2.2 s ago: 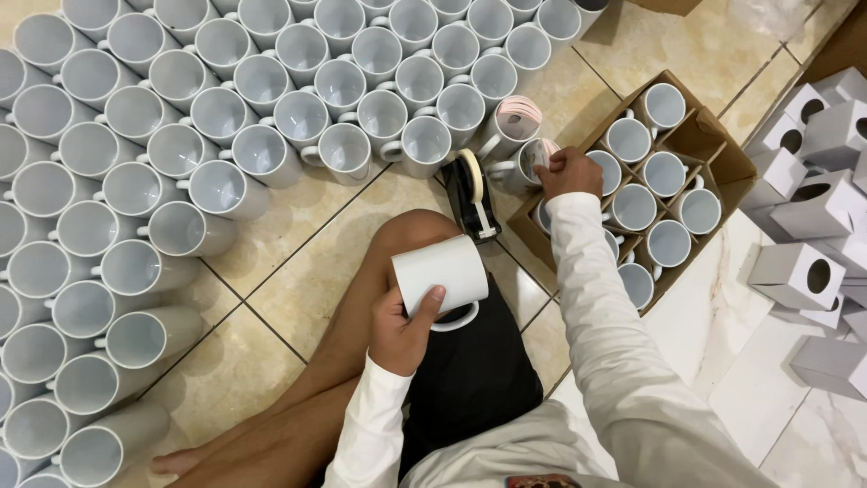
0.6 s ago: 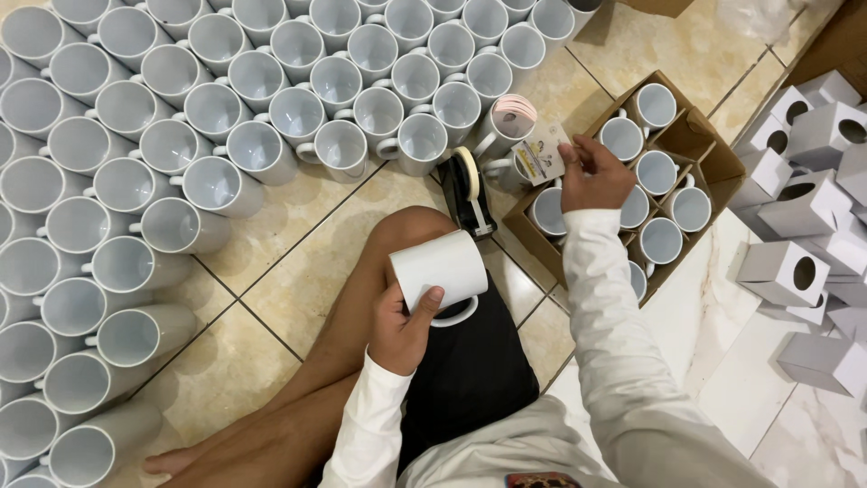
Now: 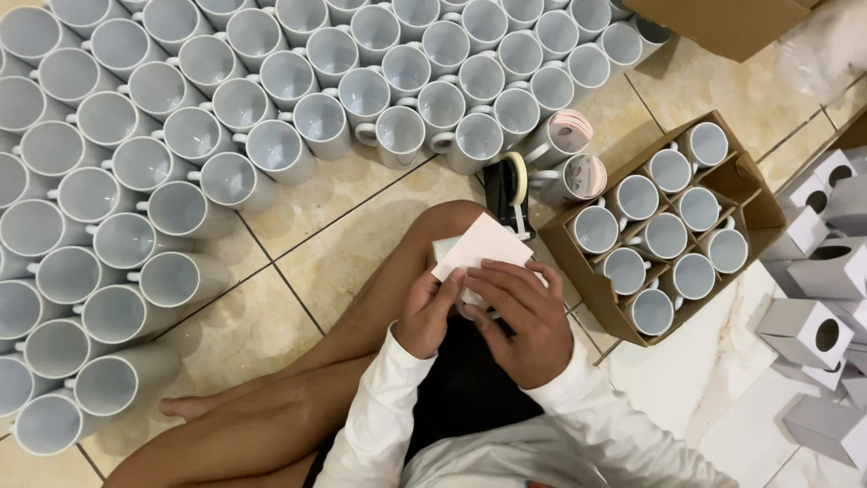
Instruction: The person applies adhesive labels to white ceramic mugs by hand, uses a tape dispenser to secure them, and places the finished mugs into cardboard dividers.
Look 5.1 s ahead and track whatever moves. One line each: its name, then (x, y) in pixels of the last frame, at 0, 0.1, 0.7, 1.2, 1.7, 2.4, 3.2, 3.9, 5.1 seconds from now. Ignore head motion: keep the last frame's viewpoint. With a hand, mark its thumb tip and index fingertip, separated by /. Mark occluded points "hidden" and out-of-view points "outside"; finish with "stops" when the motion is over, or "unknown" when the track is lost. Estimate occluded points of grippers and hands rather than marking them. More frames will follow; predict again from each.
pale pink paper label: (482, 249) (483, 264) (482, 269) (487, 271) (485, 272) (484, 272) (478, 269) (480, 268) (483, 278)
left hand: (456, 262)/(470, 278) (457, 270)/(469, 281) (491, 307)/(435, 243) (488, 306)/(453, 236) (487, 304)/(460, 243) (486, 297)/(459, 244) (482, 295)/(453, 242) (484, 296)/(455, 244) (487, 306)/(460, 251)
right hand: (465, 305)/(463, 283) (487, 287)/(478, 271) (477, 290)/(498, 257) (501, 287)/(503, 257) (500, 289)/(502, 256) (502, 297)/(503, 245) (530, 226)/(534, 218) (526, 237)/(522, 237) (541, 236)/(541, 235)

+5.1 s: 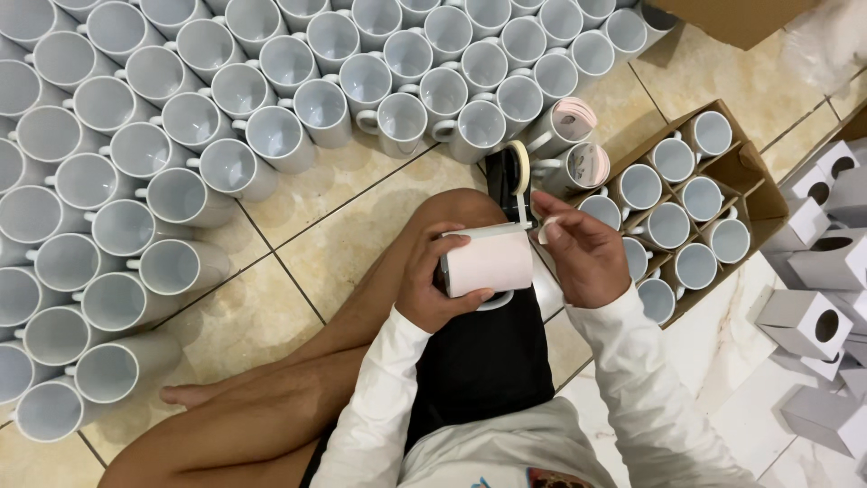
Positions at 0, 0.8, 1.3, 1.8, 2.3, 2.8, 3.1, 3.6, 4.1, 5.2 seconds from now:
left hand: (492, 293)/(465, 238) (491, 295)/(471, 245) (502, 303)/(492, 257) (491, 296)/(475, 244) (487, 292)/(462, 241) stops
right hand: (547, 223)/(547, 222) (481, 237)/(499, 198) (488, 230)/(507, 201) (491, 279)/(516, 223) (534, 228)/(538, 219) (526, 222)/(523, 221) (531, 229)/(530, 230) (527, 244)/(528, 240) (513, 302)/(555, 285) (496, 285)/(515, 267)

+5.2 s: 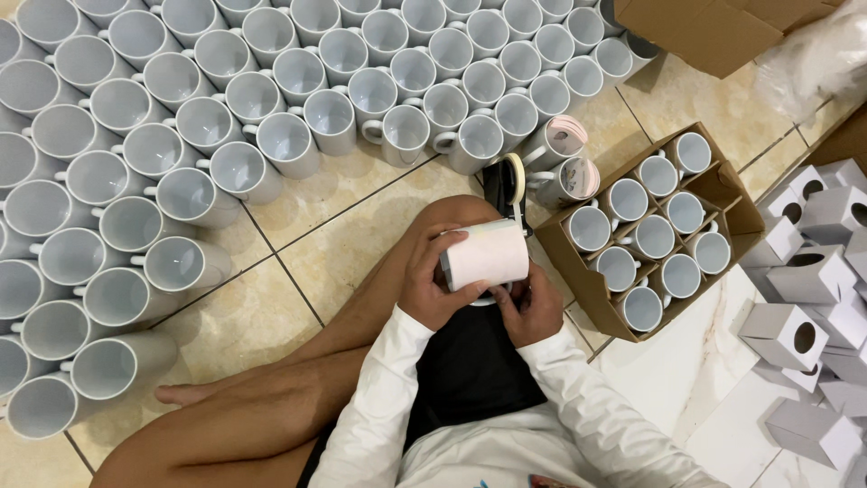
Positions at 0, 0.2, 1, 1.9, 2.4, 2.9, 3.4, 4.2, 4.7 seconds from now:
white ceramic mug: (484, 256) (488, 261) (601, 266) (741, 239) (743, 235) (726, 211) (730, 204) (716, 205) (690, 210)
cardboard divider box of mugs: (650, 232) (650, 232) (650, 232) (661, 230) (652, 240) (655, 252) (644, 253) stops
left hand: (488, 282)/(464, 233) (492, 286)/(467, 235) (605, 291)/(624, 231) (600, 302)/(603, 304) (594, 313)/(593, 320) (599, 324)/(597, 331) (584, 325)/(592, 331) (587, 327)/(593, 332) (590, 330)/(589, 332)
right hand: (495, 284)/(513, 267) (501, 293)/(523, 262) (612, 249)/(614, 239) (767, 238)/(771, 229) (768, 235)/(772, 228) (751, 213)/(754, 205) (755, 203)/(753, 198) (740, 203)/(739, 200) (703, 214)/(713, 211)

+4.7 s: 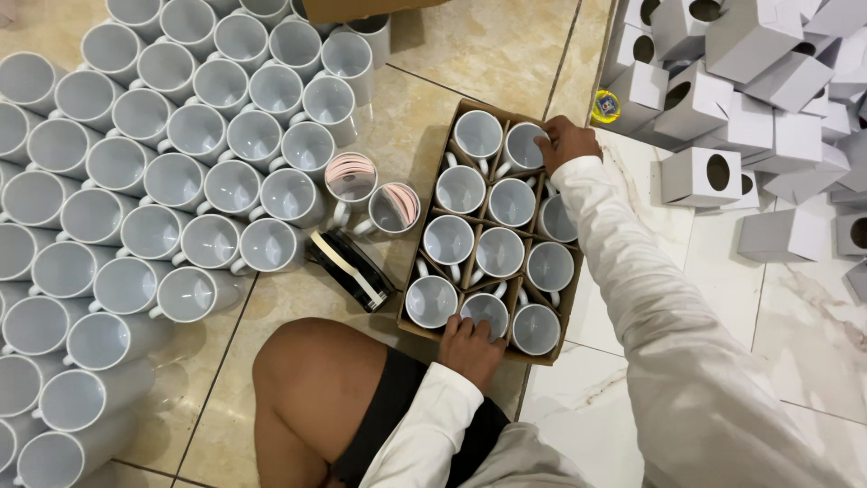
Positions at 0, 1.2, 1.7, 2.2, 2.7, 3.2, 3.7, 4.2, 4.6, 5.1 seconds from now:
white ceramic mug: hidden outside outside outside outside outside (276, 445) (262, 443) (261, 434) (257, 441)
pale pink paper label: hidden hidden hidden hidden hidden hidden hidden (343, 174) (350, 171) (313, 271)
cardboard divider box of mugs: (503, 230) (469, 256) stops
left hand: (496, 343)/(496, 346) outside outside outside outside outside/(257, 455) (287, 452)/(306, 456) (268, 448)/(291, 411) (274, 441)/(296, 405) (266, 441)/(290, 393)
right hand: (539, 140)/(547, 130) outside outside outside outside/(161, 447) (297, 429)/(294, 374) (347, 408)/(338, 343) (353, 189)/(352, 174) (350, 173)/(355, 161) (314, 264)/(303, 258)

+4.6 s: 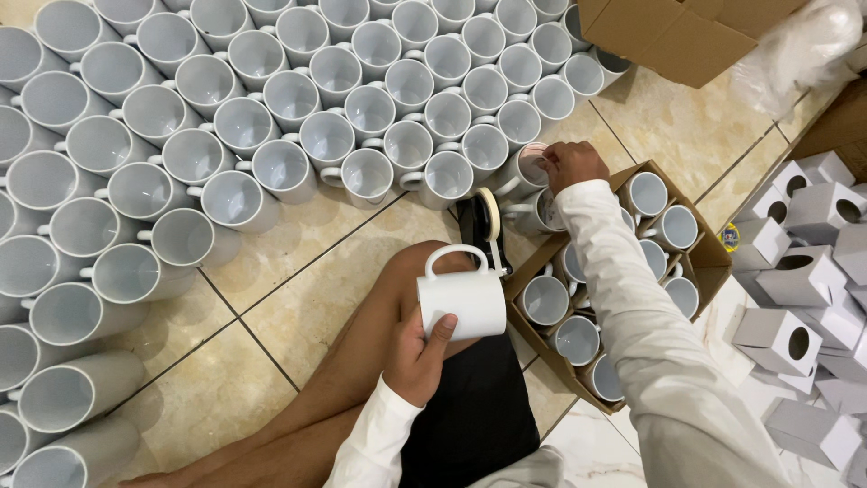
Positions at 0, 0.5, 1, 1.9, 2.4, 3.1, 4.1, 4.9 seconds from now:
white ceramic mug: (462, 302) (464, 302) (459, 309) (468, 313) (473, 317) (472, 317) (476, 321) (484, 323)
pale pink paper label: (539, 160) (564, 205) (466, 314) (473, 316) (476, 323) (473, 322) (478, 327) (488, 331)
cardboard divider box of mugs: (616, 282) (616, 282) (616, 282) (616, 282) (616, 282) (616, 282) (631, 282) (640, 280)
left hand: (449, 317)/(458, 304) (448, 313)/(458, 291) (441, 313)/(458, 305) (470, 334)/(437, 277) (475, 356)/(453, 295) (472, 353)/(447, 297) (476, 356)/(451, 303) (485, 357)/(464, 307)
right hand: (540, 161)/(548, 155) (569, 200)/(567, 190) (442, 370)/(447, 339) (479, 332)/(492, 301) (483, 343)/(495, 309) (518, 273)/(522, 261) (512, 305)/(516, 294) (515, 301)/(515, 293)

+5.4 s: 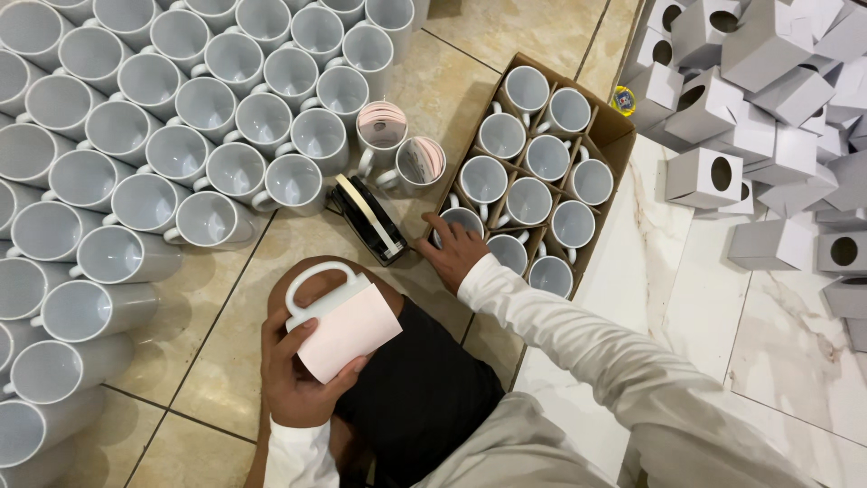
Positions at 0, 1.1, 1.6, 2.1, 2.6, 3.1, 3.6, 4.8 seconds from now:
white ceramic mug: (344, 327) (348, 325) (352, 330) (343, 333) (332, 340) (327, 337) (325, 341) (321, 347)
pale pink paper label: (349, 333) (354, 333) (357, 337) (348, 338) (336, 344) (332, 343) (331, 347) (337, 355)
cardboard divider box of mugs: (532, 184) (539, 175) (531, 146) (523, 147) stops
left hand: (363, 357)/(312, 326) (367, 359)/(319, 327) (372, 362)/(323, 333) (361, 361)/(307, 333) (351, 368)/(295, 338) (348, 368)/(292, 336) (346, 369)/(293, 340) (343, 380)/(291, 359)
right hand: (448, 254)/(424, 242) (526, 298)/(521, 263) (530, 268)/(522, 234) (401, 259)/(406, 237) (394, 238)/(394, 238) (402, 256)/(418, 244) (412, 272)/(414, 250) (350, 343)/(353, 284)

